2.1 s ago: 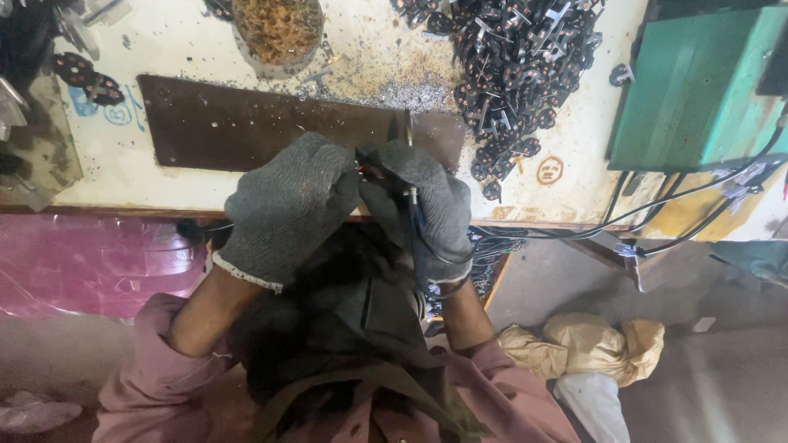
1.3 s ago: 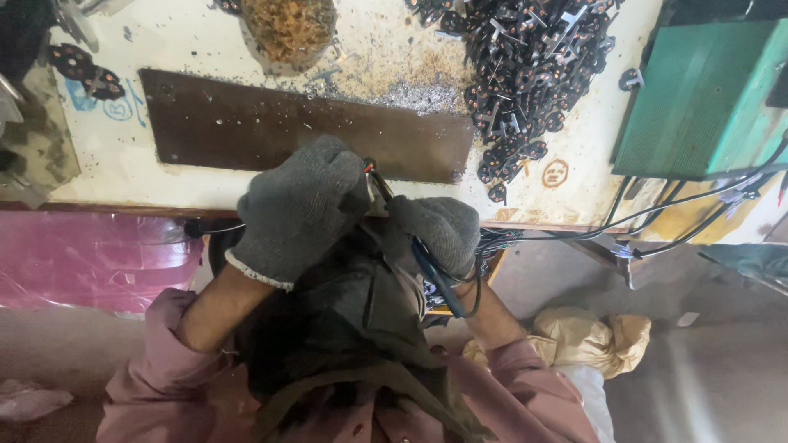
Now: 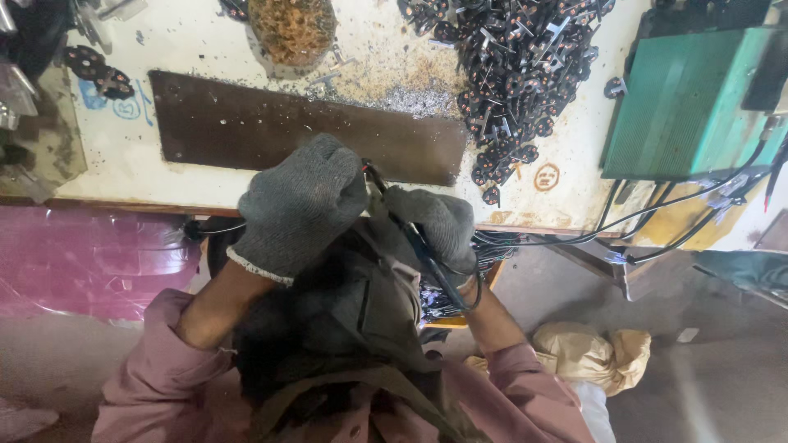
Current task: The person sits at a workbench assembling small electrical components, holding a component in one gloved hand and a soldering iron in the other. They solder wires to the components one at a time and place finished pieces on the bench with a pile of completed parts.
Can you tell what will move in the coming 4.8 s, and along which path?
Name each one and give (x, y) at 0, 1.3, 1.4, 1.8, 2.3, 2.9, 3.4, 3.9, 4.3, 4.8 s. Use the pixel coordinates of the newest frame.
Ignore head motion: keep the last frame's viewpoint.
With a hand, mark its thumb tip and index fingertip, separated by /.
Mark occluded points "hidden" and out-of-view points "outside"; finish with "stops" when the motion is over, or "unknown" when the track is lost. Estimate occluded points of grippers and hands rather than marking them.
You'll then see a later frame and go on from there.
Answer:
soldering iron with dark blue handle: (414, 237) (397, 217) (394, 221) (449, 207) (466, 191) (451, 185) (452, 226) (427, 218) (430, 223) (437, 234)
black cable with round component attached: (366, 165) (323, 148) (323, 148) (372, 165) (412, 143) hidden hidden hidden hidden hidden
black cable with red, green and white wires: hidden hidden hidden hidden hidden hidden (151, 242) (350, 204) stops
left hand: (357, 177)/(352, 178) (311, 162)/(308, 165) (311, 160)/(307, 165) (362, 177)/(356, 177) (343, 149)/(349, 122) outside (139, 128)/(98, 80) (347, 226)/(343, 210) (340, 226)/(341, 207) (344, 223)/(333, 218)
right hand: (382, 207)/(401, 209) (388, 184)/(382, 148) (384, 196)/(376, 160) (423, 157)/(425, 149) (427, 151)/(449, 123) (412, 150)/(420, 133) (393, 165)/(410, 155) (392, 196)/(377, 211) (374, 206)/(370, 194) (375, 222)/(368, 210)

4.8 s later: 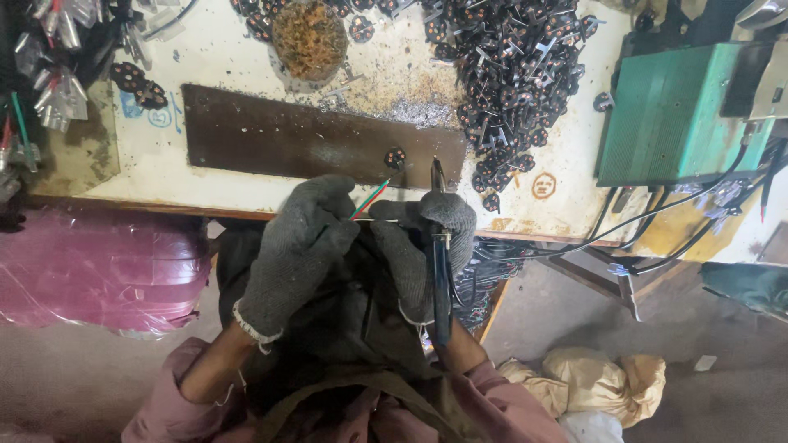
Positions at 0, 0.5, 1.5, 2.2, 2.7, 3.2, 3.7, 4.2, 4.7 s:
soldering iron with dark blue handle: (440, 246) (441, 246) (434, 241) (439, 246) (441, 237) (451, 241) (430, 212) stops
round black component with copper contacts: (395, 159) (395, 159) (395, 159) (395, 159) (395, 159) (395, 159) (395, 163) (383, 167) (367, 166)
black cable with red, green and white wires: (355, 217) (368, 216) (345, 235) (364, 238) (364, 238) (375, 228) (277, 88) (319, 171) (342, 175)
left hand: (350, 231)/(340, 225) (351, 227)/(354, 211) (357, 245)/(362, 224) (355, 250)/(358, 240) (355, 253)/(357, 235) (365, 244)/(370, 230) (299, 87)/(285, 84) (348, 169)/(344, 159) (354, 179)/(354, 169)
right hand: (380, 234)/(373, 223) (390, 225)/(370, 221) (372, 256)/(384, 217) (397, 242)/(408, 213) (381, 238)/(383, 214) (379, 257)/(374, 242) (388, 176)/(412, 159) (390, 184)/(416, 156) (411, 193)/(417, 170)

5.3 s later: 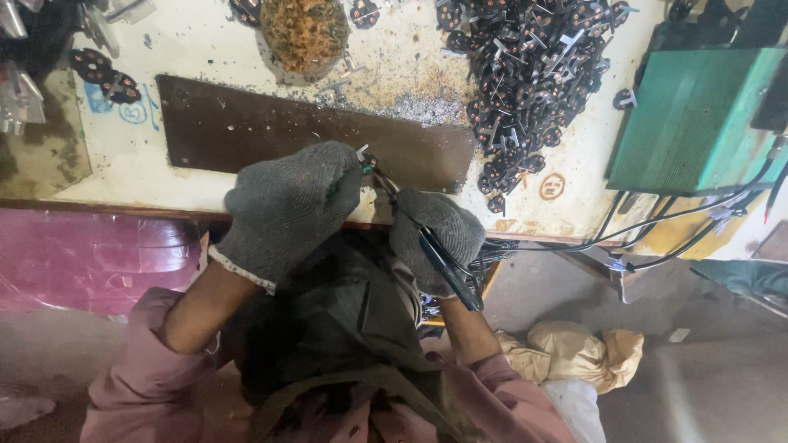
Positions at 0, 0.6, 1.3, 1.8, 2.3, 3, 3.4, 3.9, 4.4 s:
soldering iron with dark blue handle: (426, 236) (423, 236) (418, 239) (421, 235) (472, 244) (450, 206) (413, 227) (431, 239) (433, 223)
round black component with copper contacts: (367, 162) (370, 160) (369, 160) (366, 159) (361, 167) (358, 164) (352, 151) (358, 176) (366, 176)
black cable with red, green and white wires: (345, 176) hidden hidden hidden hidden (337, 185) (342, 175) (359, 203) (365, 188)
left hand: (358, 176)/(352, 170) (366, 181)/(358, 172) (364, 186)/(358, 175) (365, 188)/(358, 178) (354, 180)/(347, 182) (356, 169)/(342, 171) (347, 191)/(339, 168) (343, 212)/(346, 202) (361, 204)/(360, 208)
right hand: (400, 224)/(407, 200) (399, 222)/(406, 201) (390, 224)/(398, 212) (394, 221)/(402, 210) (427, 219)/(437, 209) (412, 181)/(430, 159) (366, 201)/(378, 187) (381, 207)/(390, 202) (377, 206)/(368, 203)

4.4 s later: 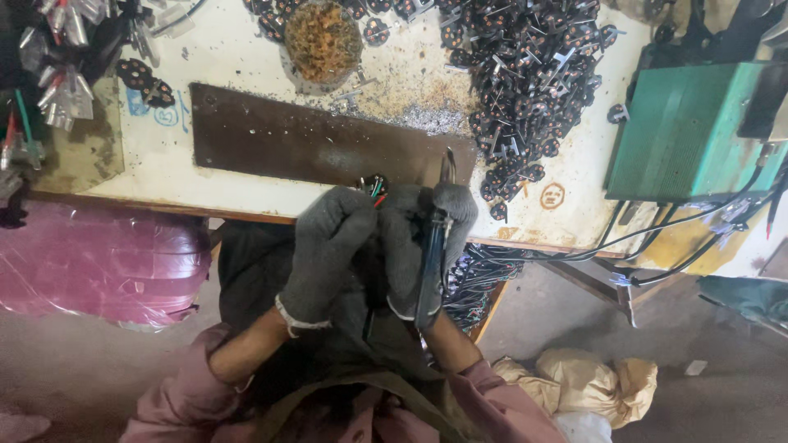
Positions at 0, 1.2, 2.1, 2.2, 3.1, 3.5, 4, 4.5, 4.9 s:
soldering iron with dark blue handle: (437, 234) (416, 227) (422, 221) (421, 222) (425, 258) (427, 255) (417, 261) (426, 254) (472, 217)
black cable with red, green and white wires: (373, 198) (373, 215) (376, 187) (376, 187) (376, 191) (376, 191) (375, 191) (374, 191) (356, 184)
left hand: (368, 212)/(368, 216) (357, 213)/(364, 206) (367, 187)/(365, 177) (367, 187)/(365, 173) (370, 205)/(366, 191) (370, 189)/(364, 187) (368, 203)/(364, 191) (365, 201)/(364, 190) (369, 186)/(368, 184)
right hand: (383, 217)/(375, 214) (394, 204)/(395, 184) (373, 205)/(400, 169) (376, 206)/(402, 172) (400, 238)/(402, 225) (402, 231)/(406, 220) (393, 237)/(398, 225) (398, 239)/(403, 223) (464, 211)/(463, 179)

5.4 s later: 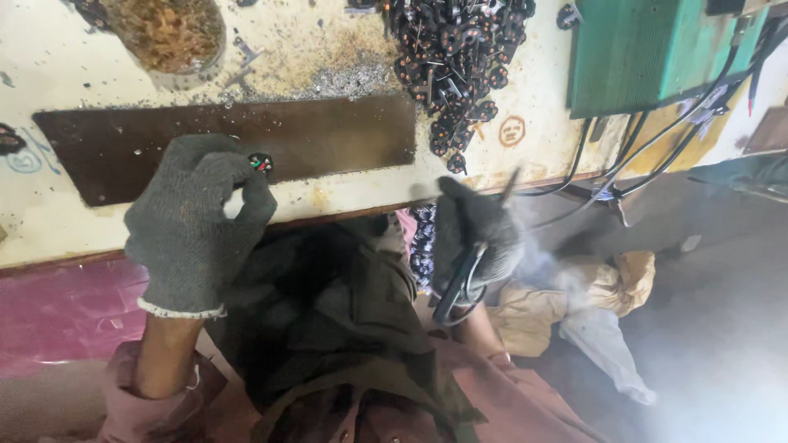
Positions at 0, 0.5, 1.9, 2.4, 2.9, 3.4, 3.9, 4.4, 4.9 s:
soldering iron with dark blue handle: (475, 252) (379, 186) (402, 209) (404, 185) (427, 159) (400, 166) (373, 237) (370, 238) (392, 209)
round black component with copper contacts: (260, 164) (260, 160) (297, 154) (301, 151) (336, 148) hidden hidden hidden hidden
black cable with red, green and white wires: (250, 167) (252, 164) (276, 187) (276, 171) (275, 148) hidden hidden hidden hidden
round black component with copper contacts: hidden hidden hidden (362, 106) (353, 105) (340, 103) (355, 103) stops
black cable with red, green and white wires: hidden hidden hidden hidden hidden hidden (240, 137) (294, 236) (307, 221)
left hand: (253, 170)/(251, 172) (251, 173)/(254, 170) (306, 202)/(285, 172) (299, 181)/(301, 155) (261, 142)/(228, 144) outside (190, 206)/(237, 225) (311, 246)/(307, 214) (297, 240)/(293, 217)
right hand: (441, 192)/(456, 177) (356, 156)/(342, 127) (362, 218)/(384, 167) (374, 137)/(380, 135) (386, 118)/(409, 99) (348, 137)/(358, 123) (347, 246)/(334, 144) (356, 177)/(358, 173) (345, 214)/(369, 181)

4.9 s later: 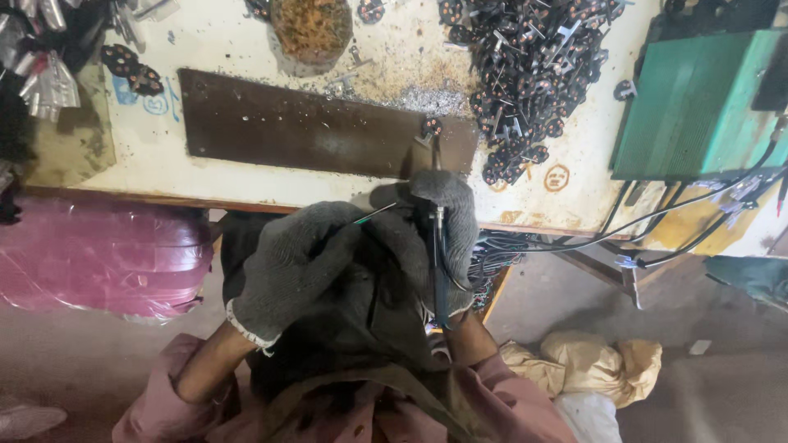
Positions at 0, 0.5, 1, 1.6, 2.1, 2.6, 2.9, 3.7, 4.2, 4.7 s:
soldering iron with dark blue handle: (438, 228) (438, 231) (453, 244) (435, 240) (431, 237) (453, 233) (465, 200) (457, 198) (441, 239) (436, 238)
round black component with copper contacts: (431, 127) (431, 127) (431, 127) (431, 127) (431, 127) (431, 127) (431, 133) (386, 153) stops
black cable with red, green and white wires: (362, 220) (361, 211) (375, 221) (364, 224) (367, 228) (307, 170) (253, 120) (353, 167) (376, 164) hidden
left hand: (352, 234)/(353, 213) (347, 223)/(346, 215) (358, 240)/(361, 214) (356, 255)/(360, 233) (355, 245)/(359, 232) (380, 226)/(378, 218) (294, 94)/(280, 98) (373, 166)/(365, 164) (378, 169)/(366, 167) (381, 173)/(378, 159)
right hand: (395, 223)/(423, 198) (377, 226)/(390, 208) (389, 238)/(376, 225) (385, 238)/(405, 201) (379, 230)/(402, 204) (400, 219)/(431, 197) (430, 163)/(451, 137) (421, 206)/(447, 164) (412, 226)/(417, 202) (407, 223)/(411, 204)

